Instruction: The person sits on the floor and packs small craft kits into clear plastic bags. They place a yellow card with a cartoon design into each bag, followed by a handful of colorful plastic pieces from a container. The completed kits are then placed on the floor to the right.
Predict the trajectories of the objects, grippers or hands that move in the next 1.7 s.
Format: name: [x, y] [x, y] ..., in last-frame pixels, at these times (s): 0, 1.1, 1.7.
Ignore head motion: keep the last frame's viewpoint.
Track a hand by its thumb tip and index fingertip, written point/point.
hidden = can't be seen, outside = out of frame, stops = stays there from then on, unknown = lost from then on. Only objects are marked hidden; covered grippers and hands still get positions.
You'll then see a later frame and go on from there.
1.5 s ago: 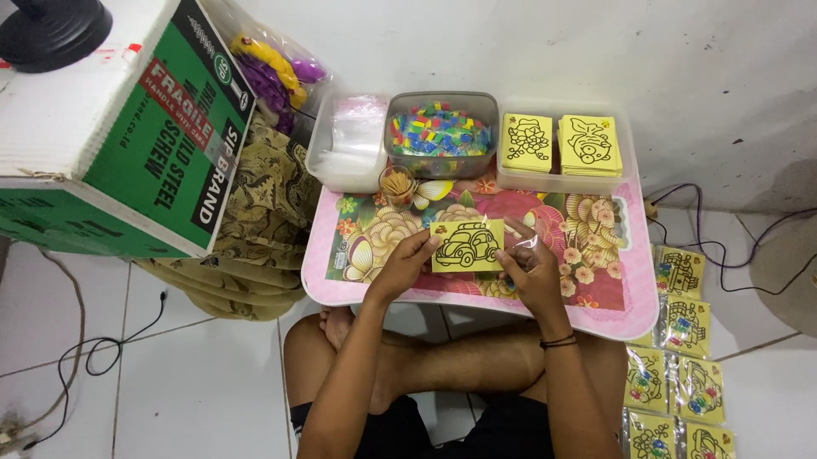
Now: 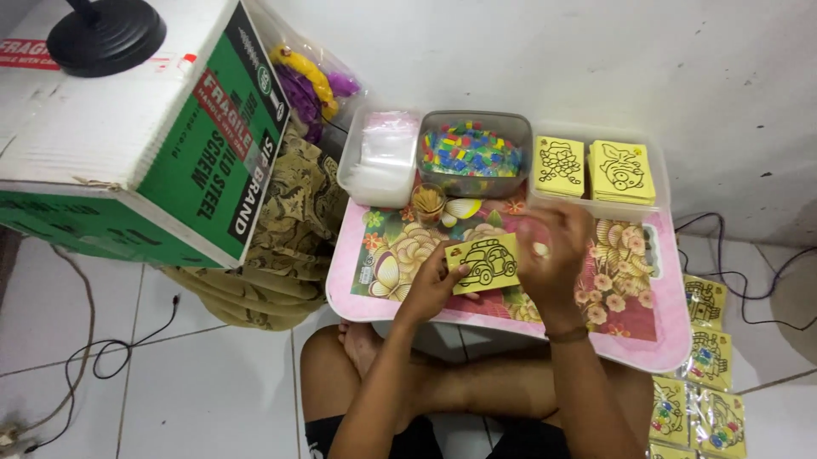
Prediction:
thin wooden stick: hidden [465, 194] [560, 258]
right hand: [518, 217]/[522, 212] [481, 187]/[483, 186] [569, 259]/[569, 253]

